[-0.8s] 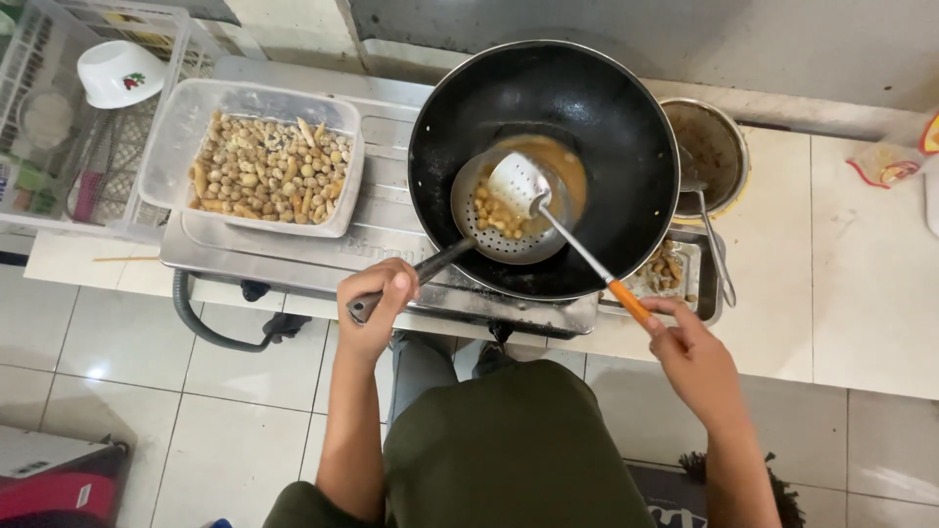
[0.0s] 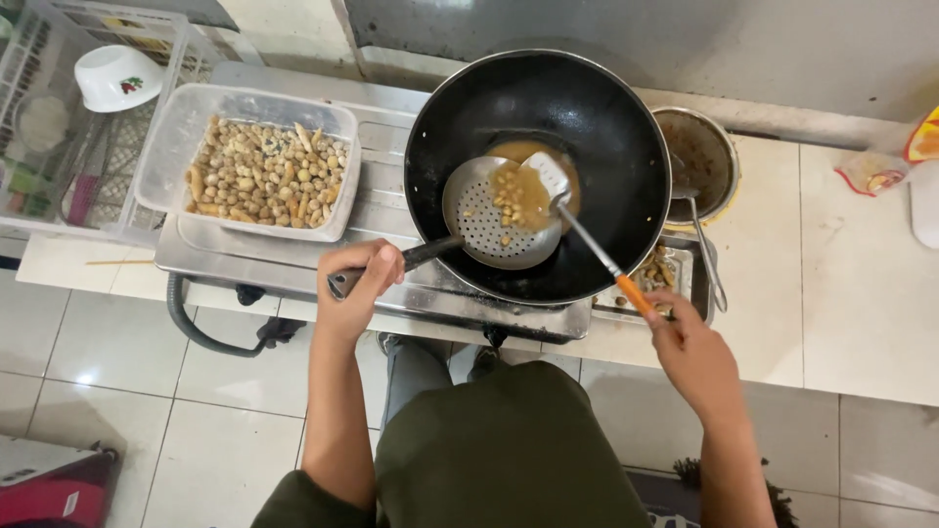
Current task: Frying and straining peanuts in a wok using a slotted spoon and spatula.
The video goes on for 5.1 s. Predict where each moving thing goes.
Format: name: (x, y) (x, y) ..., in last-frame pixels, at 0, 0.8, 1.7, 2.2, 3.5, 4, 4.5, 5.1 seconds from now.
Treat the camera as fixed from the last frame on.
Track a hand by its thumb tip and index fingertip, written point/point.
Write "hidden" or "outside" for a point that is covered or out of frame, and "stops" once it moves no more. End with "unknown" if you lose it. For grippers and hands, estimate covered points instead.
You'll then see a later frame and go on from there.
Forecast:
metal spatula with orange handle: (584, 238) (569, 227) (566, 247) (568, 246) (595, 219) (588, 216) (584, 221) (590, 229)

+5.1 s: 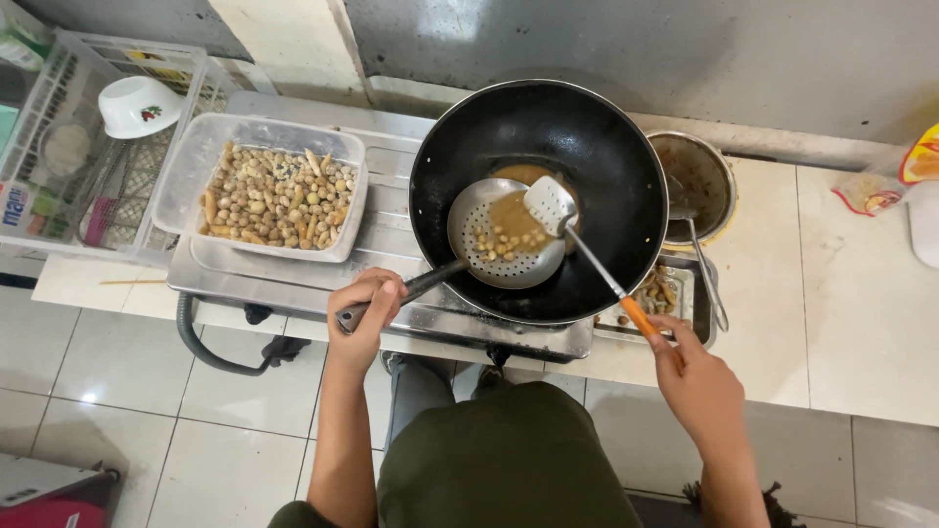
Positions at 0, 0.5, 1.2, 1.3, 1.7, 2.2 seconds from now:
metal spatula with orange handle: (587, 251) (586, 249) (569, 266) (560, 276) (565, 266) (567, 266)
right hand: (654, 338)/(656, 317) (657, 339)/(657, 316) (644, 344)/(642, 325) stops

